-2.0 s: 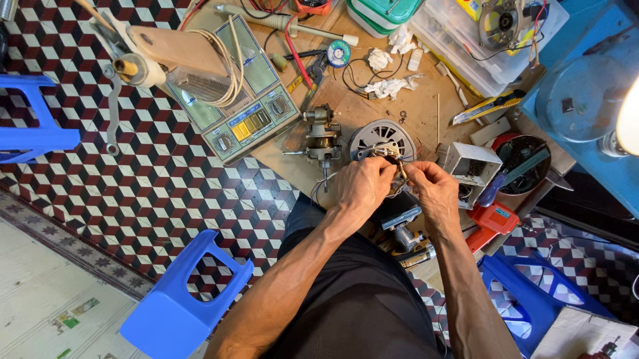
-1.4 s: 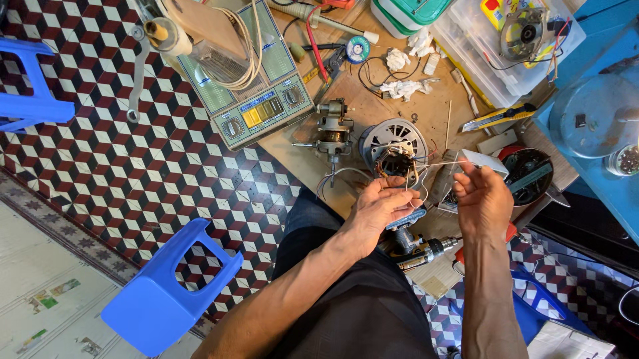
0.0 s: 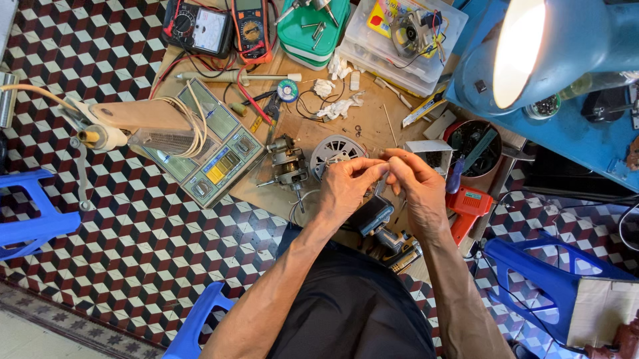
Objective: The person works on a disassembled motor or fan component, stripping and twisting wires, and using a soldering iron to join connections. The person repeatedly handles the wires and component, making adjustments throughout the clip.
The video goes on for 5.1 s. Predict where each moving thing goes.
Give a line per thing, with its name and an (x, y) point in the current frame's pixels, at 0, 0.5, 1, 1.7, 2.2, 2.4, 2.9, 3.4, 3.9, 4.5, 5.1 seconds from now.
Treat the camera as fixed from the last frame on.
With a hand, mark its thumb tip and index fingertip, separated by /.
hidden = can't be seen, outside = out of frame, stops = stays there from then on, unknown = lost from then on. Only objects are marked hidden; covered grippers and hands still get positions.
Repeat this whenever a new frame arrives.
motor stator with copper windings and lead wires: (336, 170) (336, 170) (336, 170) (336, 170) (336, 171) (339, 172) (339, 172) (339, 171) (344, 171) (350, 167) (347, 166)
thin white string: (387, 165) (383, 162) (389, 160) (391, 170) (381, 180) (371, 185) (366, 180) (366, 174) (365, 176) (361, 169) (357, 165)
left hand: (382, 169)/(384, 168) (375, 165)/(378, 167) (370, 162)/(372, 163) (407, 199)/(401, 182) (354, 187)/(346, 177) (352, 179)/(346, 177) (345, 174)/(341, 172) (346, 177)/(341, 175) (350, 176)/(341, 173) (360, 182)/(348, 168) (355, 170)/(345, 173)
right hand: (399, 160)/(389, 155) (396, 161)/(385, 160) (413, 164)/(405, 164) (425, 175)/(417, 171) (405, 155)/(395, 158) (389, 162)/(380, 167) (381, 179)/(380, 178) (385, 177)/(383, 177) (378, 179)/(375, 180) (386, 164)/(378, 172) (378, 154)/(368, 159)

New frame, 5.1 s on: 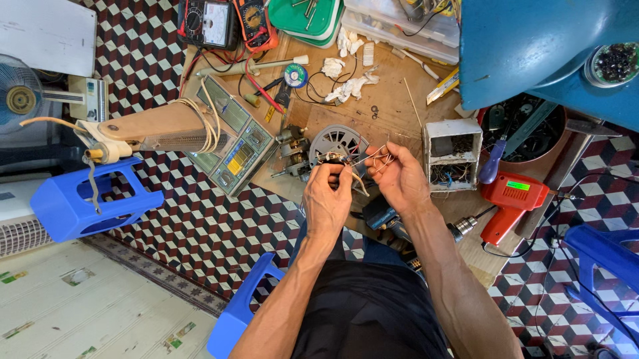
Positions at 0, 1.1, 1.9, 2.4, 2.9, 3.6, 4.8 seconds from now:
motor stator with copper windings and lead wires: (333, 168) (336, 167) (325, 166) (307, 167) (317, 170) (314, 172) (305, 172)
thin white string: (367, 158) (372, 158) (346, 170) (335, 167) (324, 165) (326, 167) (318, 174)
left hand: (349, 169)/(342, 171) (359, 173)/(343, 169) (331, 176)/(327, 156) (326, 179)/(324, 157) (330, 178)/(325, 152) (327, 179)/(322, 152) (326, 177)/(316, 154)
right hand: (392, 144)/(380, 150) (396, 144)/(390, 148) (365, 161)/(355, 164) (328, 165)/(317, 169) (337, 167)/(334, 181) (337, 174)/(333, 189) (327, 176)/(322, 188)

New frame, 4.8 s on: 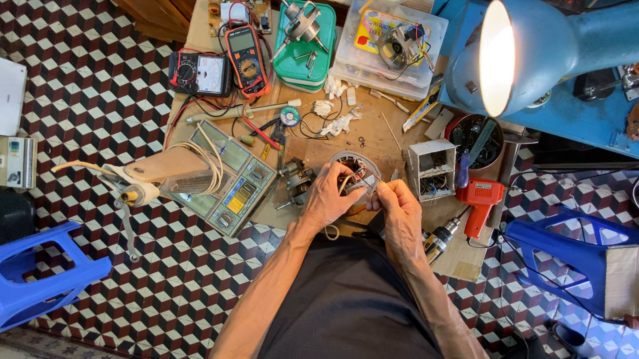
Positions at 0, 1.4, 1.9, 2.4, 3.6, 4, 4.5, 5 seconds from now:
motor stator with copper windings and lead wires: (356, 185) (348, 172) (349, 172) (350, 175) (353, 169) stops
left hand: (362, 192)/(347, 173) (358, 185)/(347, 173) (356, 184)/(351, 177) (356, 188)/(352, 180) (360, 179)/(357, 173) stops
right hand: (383, 184)/(377, 196) (385, 182)/(376, 191) (384, 182)/(375, 189) (377, 179)/(370, 186) (372, 177)/(372, 174) (373, 178)/(374, 176) (382, 183)/(381, 180) (384, 179)/(383, 177)

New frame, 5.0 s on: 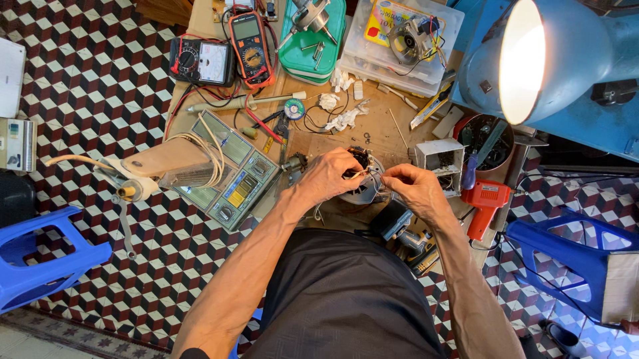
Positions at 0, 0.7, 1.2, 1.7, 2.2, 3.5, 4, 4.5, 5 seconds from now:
right hand: (387, 181)/(386, 179) (389, 181)/(387, 178) (378, 175)/(377, 177) (377, 176)/(376, 179) (379, 176)/(378, 178) (378, 175)/(378, 177) (378, 178)/(376, 179) (377, 175)/(378, 173) (376, 173)/(372, 174)

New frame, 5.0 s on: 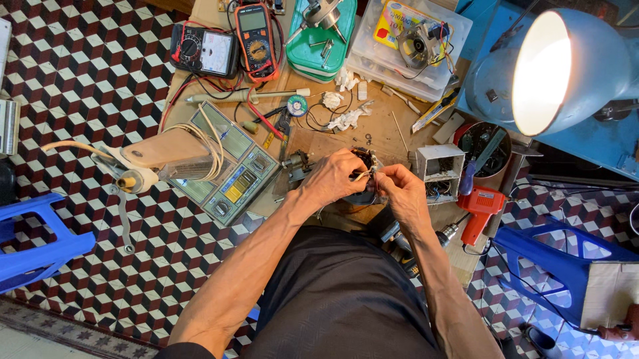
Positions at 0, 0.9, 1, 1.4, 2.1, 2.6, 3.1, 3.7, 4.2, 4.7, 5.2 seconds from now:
thin white string: (374, 173) (377, 163) (376, 166) (373, 163) (372, 163) (377, 164) (383, 165) (389, 167) (391, 178) (389, 185) (386, 174)
left hand: (364, 177)/(361, 171) (365, 173)/(356, 170) (365, 173)/(356, 171) (364, 170)/(355, 169) (367, 177)/(357, 174) (368, 178)/(359, 176) (370, 178)/(360, 175) (372, 185)/(366, 176) stops
right hand: (379, 175)/(375, 175) (372, 190)/(371, 187) (373, 192)/(375, 188) (382, 190)/(383, 183) (374, 176)/(369, 174) (376, 170)/(372, 170) (378, 176)/(377, 172) (385, 182)/(388, 171) (401, 194)/(400, 182) (399, 212)/(396, 202) (379, 187)/(381, 181)

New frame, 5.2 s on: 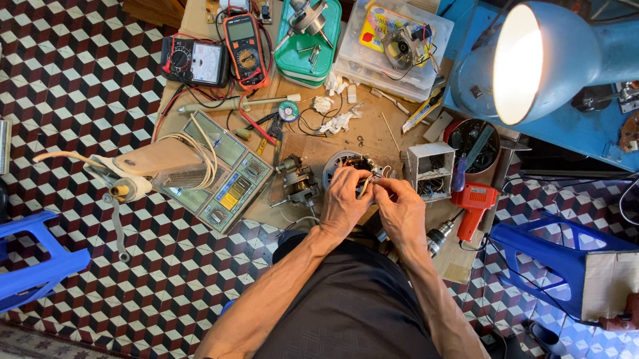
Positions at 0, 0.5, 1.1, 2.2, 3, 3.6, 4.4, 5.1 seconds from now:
thin white string: (382, 174) (375, 170) (377, 169) (371, 169) (372, 175) (367, 184) (373, 179) (375, 192)
left hand: (371, 185)/(364, 175) (369, 195)/(369, 172) (366, 187)/(367, 171) (361, 175)/(355, 165) (364, 183)/(360, 170) (361, 185)/(360, 172) (363, 194)/(359, 173) (364, 196)/(361, 186)
right hand: (376, 186)/(377, 180) (373, 185)/(376, 183) (368, 182)/(375, 182) (380, 186)/(384, 181) (375, 189)/(373, 189) (369, 193)/(367, 197) (376, 188)/(372, 191) (380, 204)/(380, 194)

